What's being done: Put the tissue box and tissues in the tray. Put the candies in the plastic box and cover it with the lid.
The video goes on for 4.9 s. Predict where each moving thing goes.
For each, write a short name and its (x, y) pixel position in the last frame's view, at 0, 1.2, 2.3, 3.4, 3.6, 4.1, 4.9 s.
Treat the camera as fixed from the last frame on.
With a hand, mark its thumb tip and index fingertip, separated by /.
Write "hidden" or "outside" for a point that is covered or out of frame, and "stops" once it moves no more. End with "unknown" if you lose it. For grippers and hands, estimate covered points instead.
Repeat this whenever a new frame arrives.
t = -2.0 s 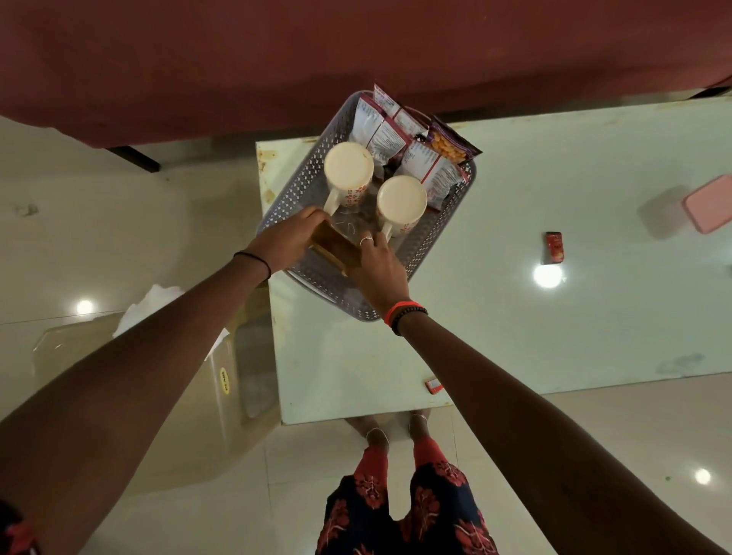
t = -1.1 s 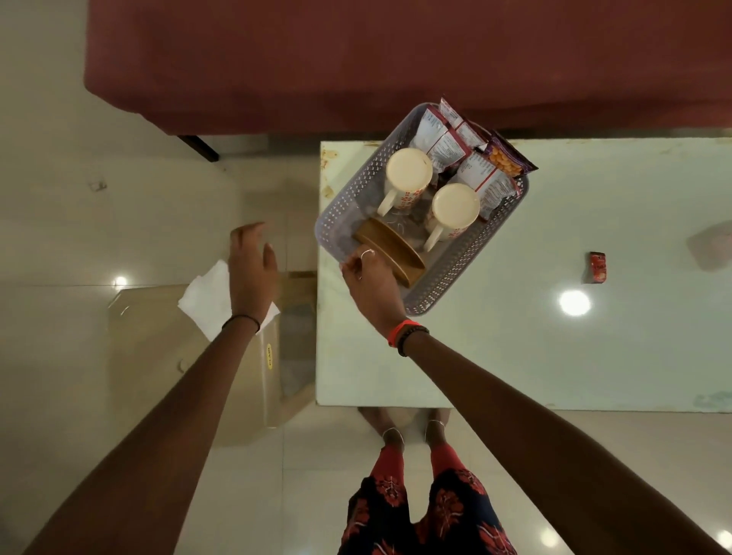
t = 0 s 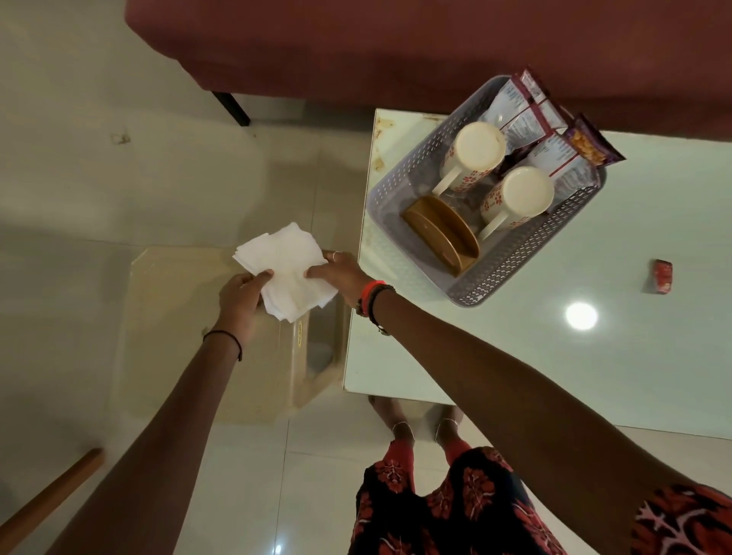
stack of white tissues: (286, 271) (490, 281) (455, 237) (451, 230) (451, 230) (451, 230) (439, 230)
left hand: (272, 273)/(268, 282) (473, 288)/(471, 248) (431, 214)/(433, 216) (374, 232)/(386, 231) (399, 241)/(418, 242) (414, 261)/(416, 250) (394, 242)/(386, 227)
right hand: (305, 277)/(312, 266) (521, 299)/(517, 273) (489, 258)/(473, 252) (577, 184)/(576, 193) (645, 71)/(659, 67) (580, 79)/(597, 88) (593, 136)/(586, 139)

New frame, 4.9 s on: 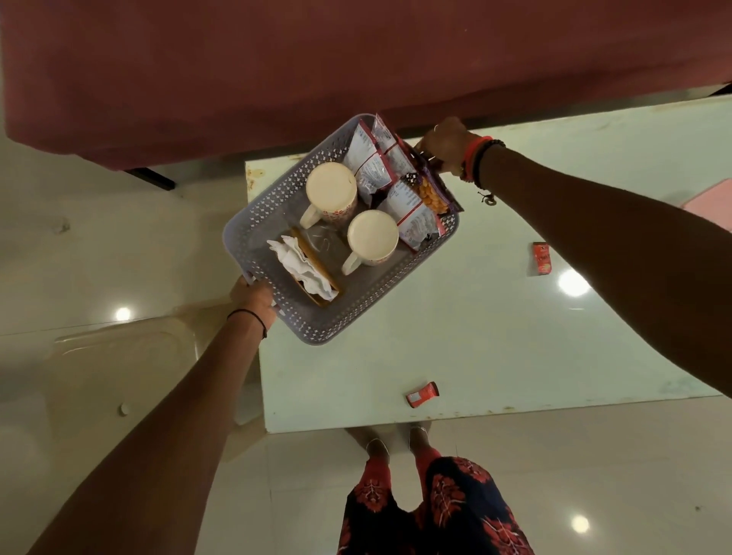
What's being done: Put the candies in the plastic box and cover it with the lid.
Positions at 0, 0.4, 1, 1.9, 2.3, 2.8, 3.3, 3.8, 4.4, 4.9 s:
brown tissue holder: (312, 264) (334, 281) (367, 368) (541, 279) (535, 207) (519, 193) (515, 203) (516, 222) (513, 229) (513, 229)
stack of white tissues: (302, 268) (317, 285) (349, 368) (530, 276) (528, 201) (516, 185) (513, 196) (516, 216) (517, 225) (517, 225)
grey perforated plastic tray: (342, 229) (371, 254) (417, 365) (595, 276) (589, 193) (568, 175) (568, 187) (572, 208) (573, 216) (573, 216)
left hand: (267, 287)/(263, 273) (275, 287)/(280, 284) (310, 352)/(310, 337) (474, 259)/(486, 256) (473, 197)/(482, 187) (465, 177)/(473, 170) (464, 186)/(474, 178) (466, 212)/(485, 203) (488, 216)/(465, 196) (690, 263)/(688, 253)
right hand: (421, 149)/(422, 152) (495, 199)/(485, 199) (557, 345)/(544, 336) outside/(723, 247) (728, 172)/(707, 164) (699, 155)/(676, 151) (691, 168)/(673, 160) (680, 189)/(675, 185) outside/(725, 203) outside

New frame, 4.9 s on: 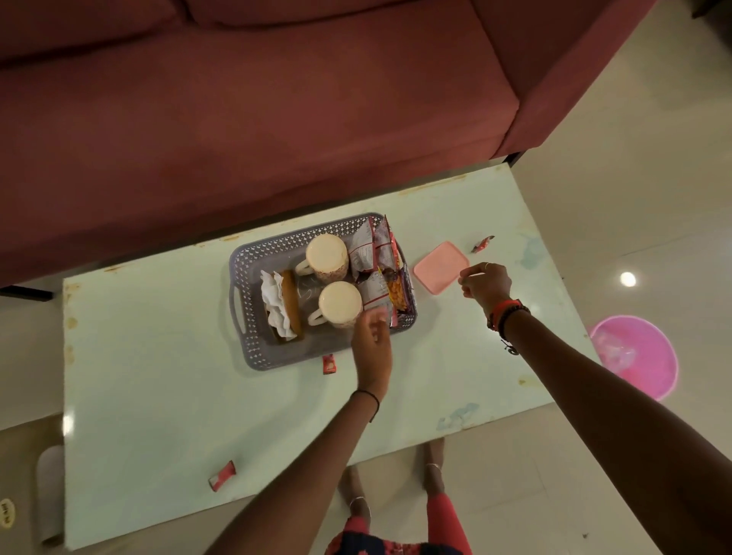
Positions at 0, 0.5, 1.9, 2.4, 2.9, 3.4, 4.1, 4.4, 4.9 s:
pink plastic lid: (440, 267) (440, 267) (437, 267) (457, 289) (452, 335) (454, 342) stops
red wrapped candy: (329, 364) (329, 364) (329, 364) (329, 364) (329, 364) (329, 364) (329, 359) (378, 375) (456, 290)
red wrapped candy: (508, 310) (508, 310) (508, 310) (508, 310) (508, 310) (501, 315) (493, 319) (485, 308) (477, 281)
left hand: (380, 321)/(384, 311) (460, 304)/(436, 298) (448, 274)/(426, 277) (459, 304)/(433, 310) (411, 370)/(414, 368) (337, 374)/(317, 376) (333, 362)/(327, 371) (381, 382)/(378, 391) (457, 296)/(449, 296)
right hand: (469, 284)/(464, 277) (477, 256)/(468, 247) (454, 255)/(448, 233) (474, 281)/(475, 277) (464, 366)/(454, 352) (507, 323)/(491, 303) (510, 320)/(504, 318) (489, 311)/(496, 311) (498, 285)/(492, 280)

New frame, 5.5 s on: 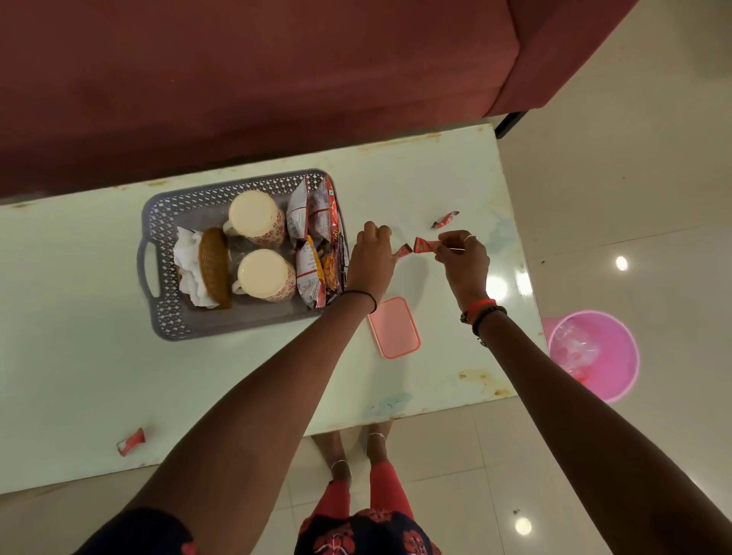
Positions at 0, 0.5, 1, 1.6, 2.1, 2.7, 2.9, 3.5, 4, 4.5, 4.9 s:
pink plastic lid: (393, 327) (393, 327) (393, 327) (393, 327) (393, 327) (393, 327) (393, 327) (393, 327) (393, 327) (392, 315) (462, 286)
red wrapped candy: (130, 442) (130, 442) (130, 442) (130, 442) (130, 442) (135, 428) (127, 412) (338, 289) (391, 240) (393, 247) (396, 247)
red wrapped candy: (426, 245) (388, 242) stops
red wrapped candy: (445, 220) (442, 238) (440, 253) (402, 243) (394, 236) (394, 236) (394, 236) (394, 236) (394, 236) (394, 236) (400, 241)
left hand: (394, 253)/(387, 231) (393, 277)/(385, 266) (385, 286)/(380, 278) (371, 309)/(369, 302) (206, 413)/(204, 399) (132, 441)/(132, 429) (129, 417)/(128, 410) (336, 295)/(337, 283) (391, 238)/(383, 230) (379, 274)/(383, 278) (377, 260)/(361, 260)
right hand: (437, 243)/(440, 239) (452, 224)/(435, 208) (454, 253)/(449, 246) (399, 246)/(403, 235) (391, 273)/(389, 264) (381, 270)/(379, 262) (382, 267)/(383, 260) (417, 255)/(406, 250) (422, 299)/(422, 294) (381, 338)/(413, 308) (456, 276)/(460, 277)

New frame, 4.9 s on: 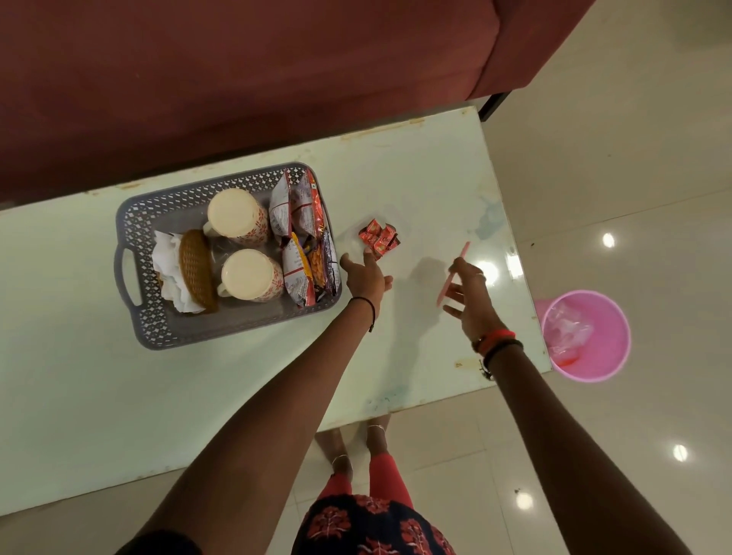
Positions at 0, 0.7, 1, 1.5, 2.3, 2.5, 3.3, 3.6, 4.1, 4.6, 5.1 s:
pink plastic lid: (453, 275) (441, 237) (436, 230) (429, 237) (408, 243) (412, 241) (417, 242) (416, 244) (409, 250) (392, 257) (377, 245)
clear plastic box: (380, 238) (405, 247) (407, 248) (407, 249) (407, 250) (410, 248) (414, 248) (413, 251) (407, 256) (390, 263) (376, 252)
red wrapped candy: (385, 246) (405, 258) (407, 258) (402, 260) hidden hidden hidden hidden hidden hidden hidden
red wrapped candy: (383, 238) (407, 249) (408, 250) hidden hidden hidden hidden hidden hidden hidden hidden
red wrapped candy: (371, 233) (399, 241) (399, 243) hidden hidden hidden hidden hidden hidden hidden hidden
left hand: (365, 253)/(349, 254) (382, 248)/(377, 244) (375, 242)/(378, 245) (391, 239)/(380, 244) (385, 262)/(374, 230) (392, 257)/(390, 220) (386, 249)/(390, 227) (386, 253)/(390, 226) (408, 272)/(400, 271) (396, 290)/(393, 289) (376, 273)/(376, 275)
right hand: (446, 265)/(450, 266) (442, 242)/(432, 234) (443, 242)/(438, 231) (442, 238)/(446, 217) (428, 242)/(422, 210) (428, 241)/(421, 211) (444, 236)/(436, 229) (451, 254)/(437, 231) (445, 259)/(438, 245) (422, 267)/(423, 264) (404, 260)/(403, 252)

